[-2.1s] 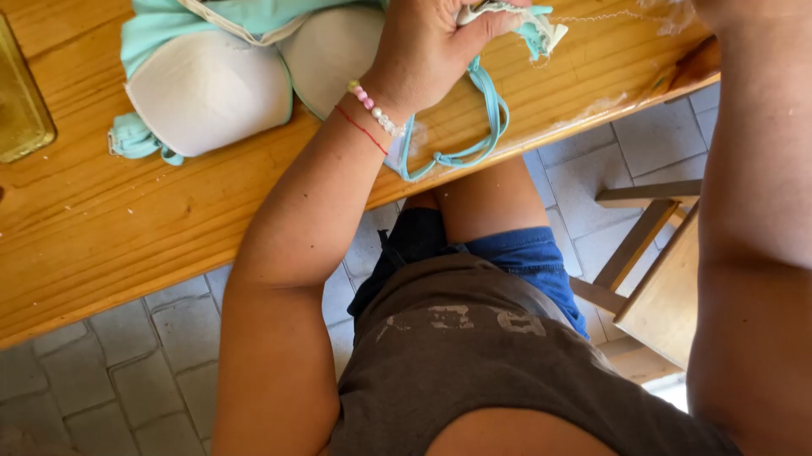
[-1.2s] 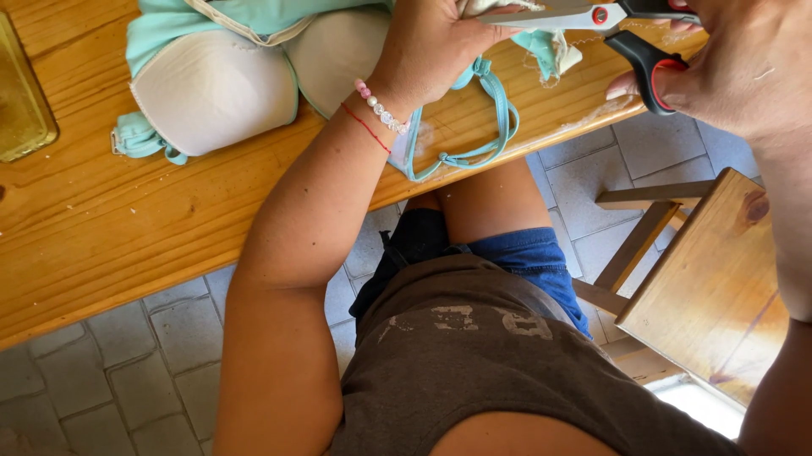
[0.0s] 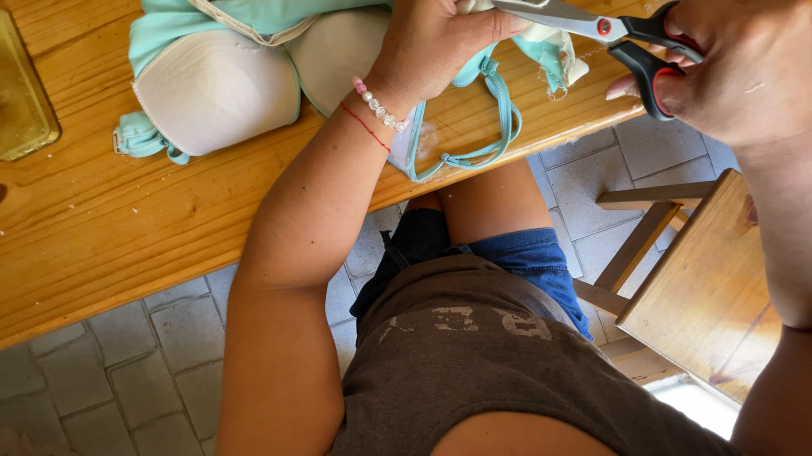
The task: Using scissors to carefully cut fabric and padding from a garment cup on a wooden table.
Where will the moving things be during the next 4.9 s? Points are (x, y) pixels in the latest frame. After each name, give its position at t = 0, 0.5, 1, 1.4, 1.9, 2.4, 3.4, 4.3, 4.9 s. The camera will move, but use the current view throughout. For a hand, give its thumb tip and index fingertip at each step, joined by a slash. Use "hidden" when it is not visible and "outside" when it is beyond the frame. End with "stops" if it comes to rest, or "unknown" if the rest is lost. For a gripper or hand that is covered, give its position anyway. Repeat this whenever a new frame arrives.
mint green padded bikini top: hidden (234, 168) (165, 234) (223, 153) (311, 64) stops
large scissors with black and red handles: (614, 30) (430, 79) (373, 90) (456, 71) (582, 41) (582, 44) (579, 48) (572, 49) (567, 49)
right hand: (621, 81)/(676, 68) (463, 113)/(486, 66) (410, 129)/(435, 74) (480, 118)/(496, 65) (580, 84)/(640, 62) (578, 93)/(637, 55) (576, 95)/(636, 69) (570, 104)/(619, 55) (567, 98)/(614, 49)

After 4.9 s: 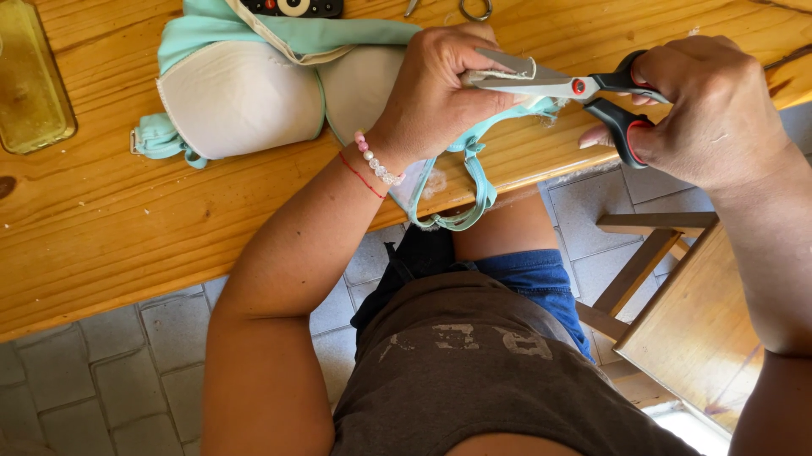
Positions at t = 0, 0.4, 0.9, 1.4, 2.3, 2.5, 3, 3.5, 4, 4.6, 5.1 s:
large scissors with black and red handles: (589, 89) (601, 86) (617, 88) (609, 92) (599, 89) (612, 88) (601, 90) (601, 91) (606, 96) (604, 91) (596, 93)
left hand: (531, 93)/(521, 99) (527, 81)/(520, 75) (529, 91)/(518, 71) (530, 87)/(535, 78) (529, 92)/(526, 96) (534, 88)/(525, 97) (532, 96)/(523, 91) (530, 92)/(530, 92) (526, 88)/(536, 81) (528, 96)/(530, 90) (534, 105)/(531, 94)
right hand: (586, 135)/(635, 92) (598, 132)/(651, 100) (616, 122)/(678, 120) (599, 137)/(660, 109) (591, 126)/(658, 110) (602, 118)/(666, 115) (593, 139)/(643, 90) (593, 133)/(660, 111) (597, 137)/(663, 118) (590, 132)/(676, 112) (588, 129)/(660, 96)

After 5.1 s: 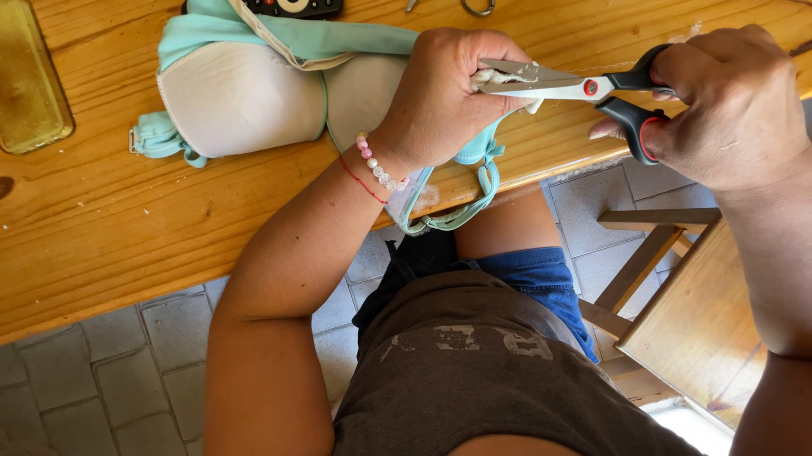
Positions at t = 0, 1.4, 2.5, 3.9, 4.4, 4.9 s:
large scissors with black and red handles: (600, 89) (628, 82) (604, 94) (622, 88) (608, 91) (609, 88)
left hand: (539, 101)/(536, 90) (522, 69)/(508, 65) (534, 91)/(543, 85) (522, 79)/(519, 74) (532, 86)/(539, 88) (530, 85)/(539, 86)
right hand: (592, 126)/(666, 92) (664, 106)/(667, 118) (596, 139)/(652, 102) (615, 113)/(670, 114) (597, 136)/(654, 97) (596, 121)/(662, 113)

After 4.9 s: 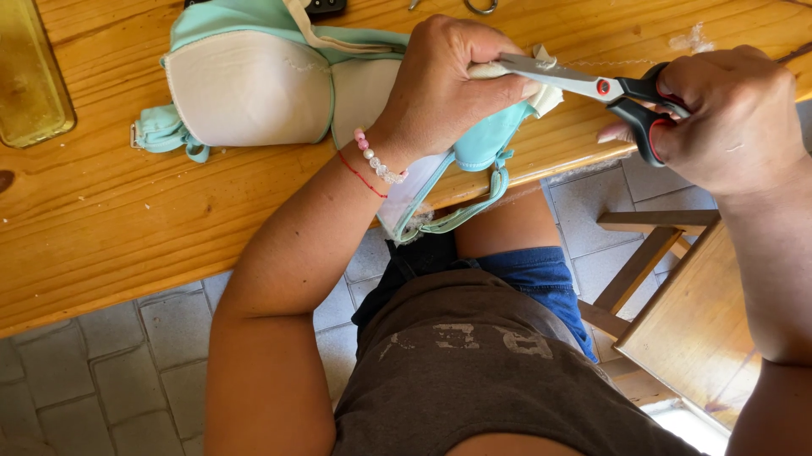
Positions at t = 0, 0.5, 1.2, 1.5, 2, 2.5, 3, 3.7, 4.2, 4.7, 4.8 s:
large scissors with black and red handles: (612, 90) (607, 93) (622, 87) (689, 31) (631, 19) (635, 27) (622, 40) (615, 90) stops
left hand: (534, 85)/(543, 86) (538, 91)/(542, 95) (527, 78)/(522, 63) (520, 55)/(506, 65) (508, 79)/(481, 78) (514, 49)/(500, 66) (538, 79)/(542, 68) (540, 91)/(541, 81) (536, 93)/(532, 89) stops
right hand: (598, 123)/(664, 115) (601, 134)/(677, 118) (605, 119)/(672, 117) (616, 123)/(637, 78) (561, 78)/(587, 43) (568, 76)/(604, 52) (553, 92)/(589, 71) (608, 133)/(666, 93) (609, 128)/(665, 101) stops

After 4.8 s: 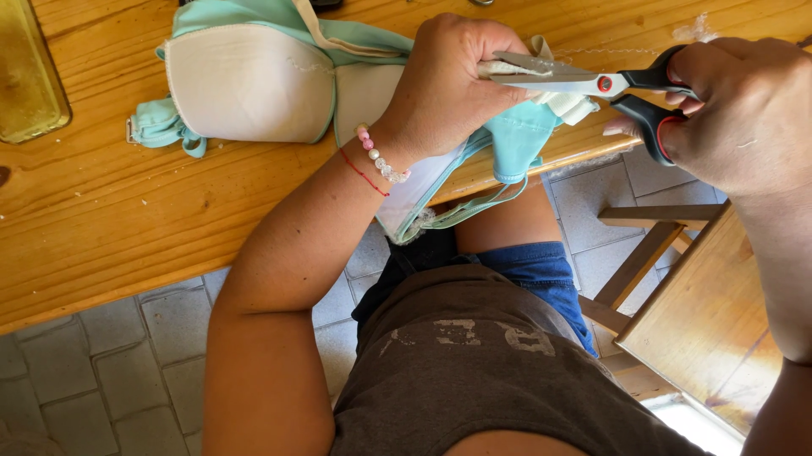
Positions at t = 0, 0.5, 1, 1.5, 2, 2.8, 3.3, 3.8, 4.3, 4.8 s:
mint green padded bikini top: (360, 96) (348, 82) (360, 94) stops
large scissors with black and red handles: (614, 85) (648, 79) (649, 83) (637, 90) (622, 92) (615, 92) (613, 94) (614, 89) (614, 89) (627, 89)
left hand: (539, 90)/(535, 81) (513, 54)/(497, 69) (492, 51)/(525, 50) (539, 78)/(535, 60) (532, 84)/(547, 70) (535, 91)/(528, 86) (532, 88)/(535, 80) (537, 90)/(521, 94) (538, 91)/(520, 94) (531, 81)/(532, 73)
right hand: (609, 116)/(668, 92) (634, 88)/(657, 98) (635, 116)/(669, 99) (617, 108)/(675, 121) (609, 129)/(680, 124) (598, 134)/(672, 109) (607, 114)/(655, 109) (601, 117)/(666, 108) (595, 121)/(669, 102) (607, 110)/(695, 116)

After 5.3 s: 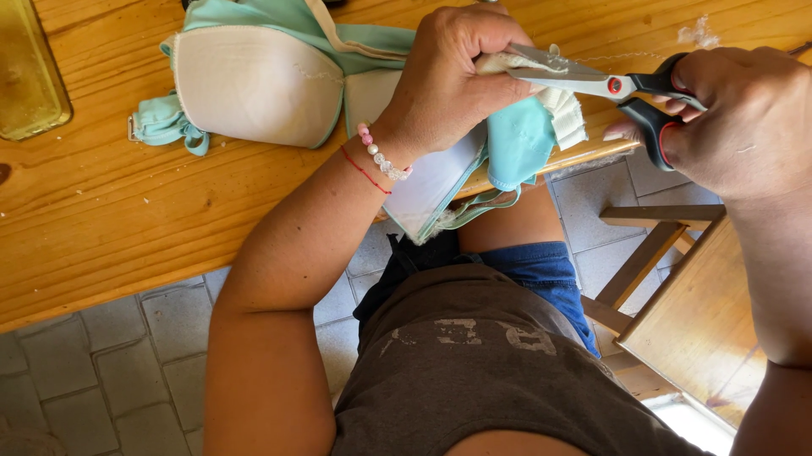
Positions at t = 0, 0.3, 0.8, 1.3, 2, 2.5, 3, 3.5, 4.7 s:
large scissors with black and red handles: (623, 87) (623, 85) (617, 86) (614, 88) (652, 48) (655, 21) (642, 27) (643, 25) (613, 27)
left hand: (538, 82)/(529, 80) (538, 80)/(509, 85) (541, 85)/(517, 90) (542, 85)/(500, 93) (551, 84)/(553, 78) (516, 83)/(505, 82) (482, 44)/(502, 36) (542, 72)/(534, 58) (551, 81)/(515, 69)
right hand: (599, 126)/(685, 116) (601, 115)/(678, 113) (598, 111)/(658, 100) (598, 117)/(661, 101) (604, 119)/(634, 97) (578, 67)/(610, 40) (576, 72)/(607, 53) (575, 69)/(605, 55) (544, 77)/(575, 54)

